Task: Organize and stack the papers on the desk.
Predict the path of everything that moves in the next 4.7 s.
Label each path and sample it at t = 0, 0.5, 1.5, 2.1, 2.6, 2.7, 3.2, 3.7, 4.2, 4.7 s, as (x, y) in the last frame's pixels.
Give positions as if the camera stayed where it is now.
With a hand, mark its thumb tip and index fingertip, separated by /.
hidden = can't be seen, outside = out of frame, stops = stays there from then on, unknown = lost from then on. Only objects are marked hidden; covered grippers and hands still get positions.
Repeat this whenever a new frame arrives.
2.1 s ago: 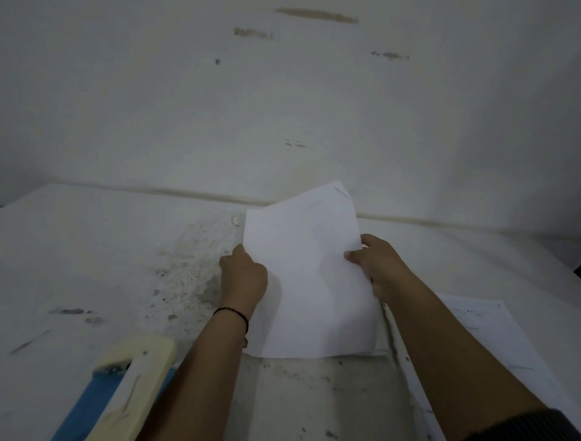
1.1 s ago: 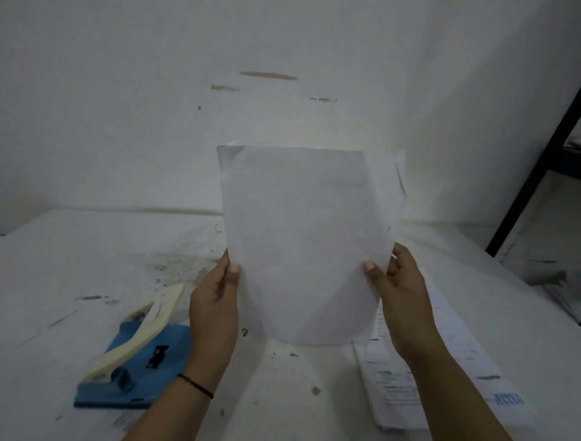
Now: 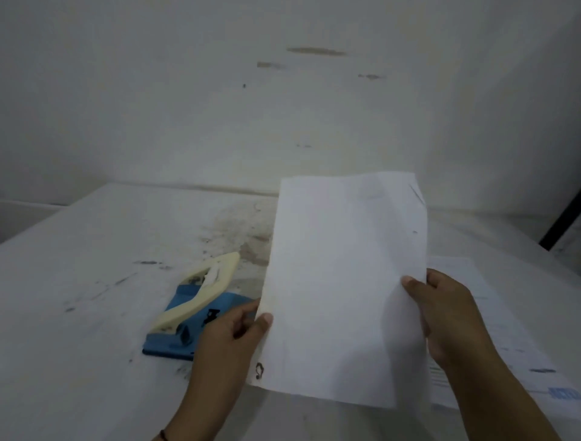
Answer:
blank white paper sheets: (345, 286) (280, 339) (253, 348) (254, 346) (258, 351) (258, 353) (264, 358) (261, 355) (256, 352) (304, 318)
blue hole puncher with cream handle: (195, 314) (195, 314) (195, 314) (195, 314) (219, 314) (200, 287) (192, 310) (189, 313) (196, 320) (208, 323)
left hand: (269, 314)/(273, 302) (190, 380)/(191, 365) (155, 377)/(152, 369) (174, 233)/(187, 239) (274, 221)/(283, 239) (283, 236)/(284, 252) (282, 263)/(284, 267) (295, 275)/(282, 272) (275, 238)/(277, 227) (259, 223)/(271, 216)
right hand: (402, 276)/(397, 278) (337, 320)/(331, 321) (308, 327)/(302, 323) (307, 327)/(301, 326) (308, 325)/(300, 323) (308, 325)/(300, 323) (306, 326)/(302, 322) (303, 325)/(297, 324) (305, 327)/(309, 333) (351, 305)/(348, 301)

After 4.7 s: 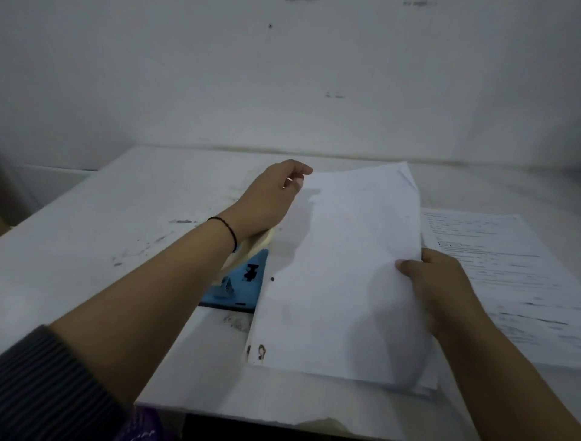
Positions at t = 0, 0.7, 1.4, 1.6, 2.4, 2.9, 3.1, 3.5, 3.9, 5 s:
blank white paper sheets: (345, 273) (434, 177) (533, 217) (545, 237) (506, 287) (508, 285) (505, 282) (501, 283) (479, 228) (440, 143)
stack of printed papers: (499, 277) (499, 277) (499, 277) (499, 277) (499, 277) (517, 387) (510, 386) (507, 382) hidden hidden
left hand: (299, 175)/(311, 168) (332, 175)/(340, 143) (440, 209)/(437, 194) (462, 223)/(458, 211) (446, 252)/(436, 252) (434, 256)/(427, 252) (433, 257)/(428, 253) (432, 258)/(424, 252) (426, 201)/(384, 202) (374, 118)/(377, 122)
right hand: (395, 260)/(392, 256) (503, 187)/(488, 178) outside outside (555, 264)/(570, 265) (539, 255)/(564, 261) (538, 254)/(552, 262) (540, 252)/(551, 252) (535, 193)/(529, 180) (515, 125)/(517, 112)

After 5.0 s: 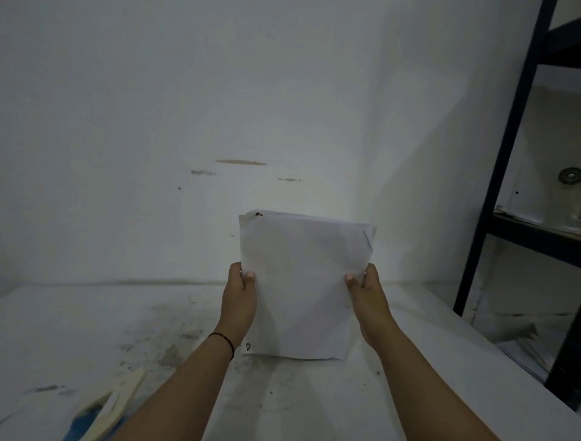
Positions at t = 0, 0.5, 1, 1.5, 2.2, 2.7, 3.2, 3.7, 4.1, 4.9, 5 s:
blank white paper sheets: (302, 286) (299, 288) (299, 290) (298, 287) (305, 282) (308, 287) (299, 323) (307, 332) (310, 333) (307, 330) (306, 328)
left hand: (249, 269)/(253, 270) (244, 270)/(249, 282) (246, 267)/(250, 285) (243, 277)/(250, 279) (252, 272)/(249, 265) (263, 268)/(257, 263) (260, 297)/(256, 291) (268, 308)/(262, 303) (268, 308)/(264, 304) (259, 314)/(269, 309) (259, 313)/(262, 303)
right hand: (349, 272)/(349, 262) (349, 267)/(346, 262) (346, 281)/(342, 272) (346, 279)/(342, 271) (355, 267)/(349, 267) (353, 270)/(346, 267) (336, 296)/(331, 294) (338, 306)/(343, 299) (342, 301)/(348, 305) (334, 304)/(343, 300) (328, 305)/(335, 297)

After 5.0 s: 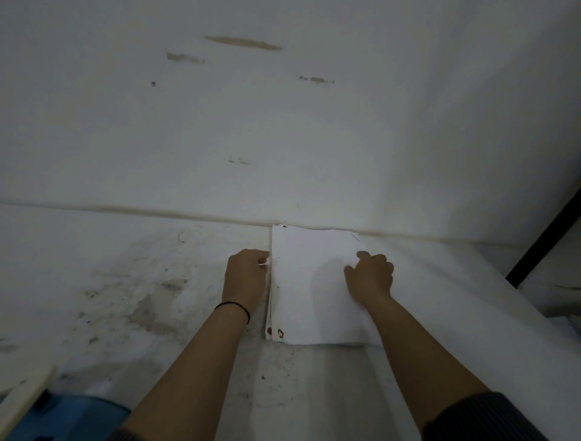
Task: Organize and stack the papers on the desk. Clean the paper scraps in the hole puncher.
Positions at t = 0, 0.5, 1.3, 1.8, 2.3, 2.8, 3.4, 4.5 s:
blank white paper sheets: (318, 284) (335, 275) stops
blue hole puncher with cream handle: (50, 414) (50, 414) (50, 414) (38, 426) (65, 392) (81, 380) (65, 380) (66, 377)
left hand: (258, 266)/(264, 254) (249, 296)/(261, 275) outside outside outside outside outside outside
right hand: (350, 264)/(360, 254) (285, 287)/(290, 266) outside/(70, 430) outside outside outside/(9, 420) outside/(3, 413) outside/(5, 410)

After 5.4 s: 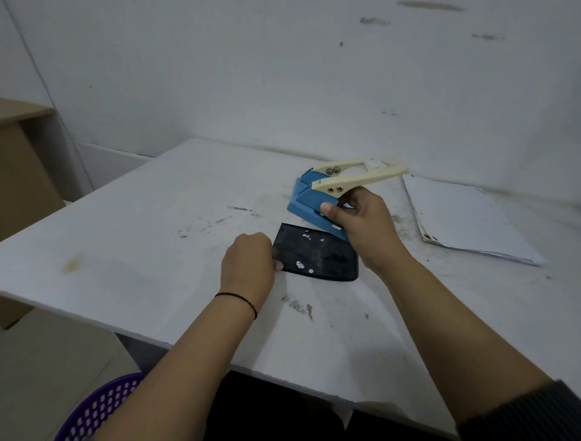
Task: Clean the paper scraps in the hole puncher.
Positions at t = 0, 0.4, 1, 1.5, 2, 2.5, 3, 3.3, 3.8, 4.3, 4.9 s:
blue hole puncher with cream handle: (329, 195) (333, 200) (348, 197) (354, 198) (347, 198) (353, 187) (354, 164) (333, 173) (316, 206) (319, 217) (320, 220)
black hole puncher tray: (316, 255) (316, 254) (306, 255) (313, 246) (316, 252) (302, 222) (299, 222) (316, 228) (312, 244) stops
small white paper scraps: (304, 257) (304, 257) (298, 254) (300, 251) (294, 286) stops
left hand: (275, 258)/(266, 261) (280, 240)/(268, 250) (263, 240)/(264, 239) (270, 232)/(278, 223) (269, 233)/(275, 222) (260, 218)/(263, 202) (266, 217)/(265, 213) (286, 215)/(282, 213) (281, 228)/(285, 197) (290, 226)/(290, 215) (289, 227)/(291, 212)
right hand: (319, 203)/(324, 193) (324, 206)/(327, 197) (337, 203)/(343, 198) (343, 203)/(349, 204) (335, 204)/(339, 201) (340, 195)/(346, 198) (340, 171)/(348, 158) (319, 185)/(326, 168) (302, 221)/(308, 204) (312, 226)/(310, 212) (345, 256)/(354, 213)

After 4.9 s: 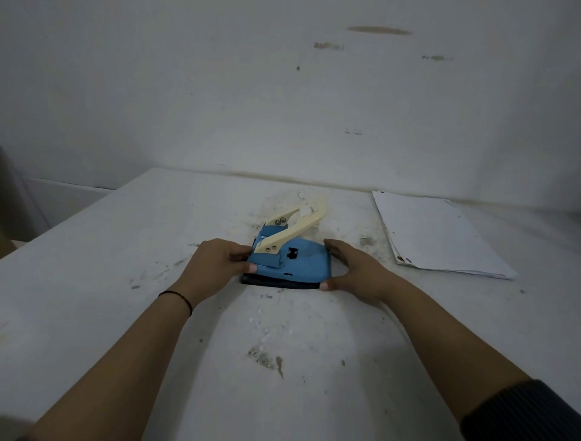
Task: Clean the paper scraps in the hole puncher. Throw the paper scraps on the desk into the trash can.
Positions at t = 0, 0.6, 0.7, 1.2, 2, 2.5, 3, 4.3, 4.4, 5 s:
blue hole puncher with cream handle: (289, 252) (288, 251) (287, 252) (290, 253) (291, 252) (297, 234) (298, 226) (290, 237) stops
black hole puncher tray: (284, 284) (286, 283) (286, 283) (288, 283) (288, 281) (295, 260) (297, 250) (292, 262) stops
left hand: (256, 264)/(258, 246) (252, 269)/(249, 249) (252, 269)/(248, 250) (258, 271)/(255, 254) (259, 269)/(258, 252) (267, 247)/(264, 231) (270, 240)/(267, 225) (232, 276)/(265, 273) (225, 276)/(264, 274) (183, 281)/(248, 275)
right hand: (318, 290)/(325, 240) (320, 284)/(322, 230) (320, 283)/(322, 233) (321, 285)/(323, 240) (318, 281)/(322, 243) (321, 260)/(328, 228) (322, 250)/(328, 222) (292, 316)/(262, 318) (305, 315)/(275, 310) (286, 299)/(263, 295)

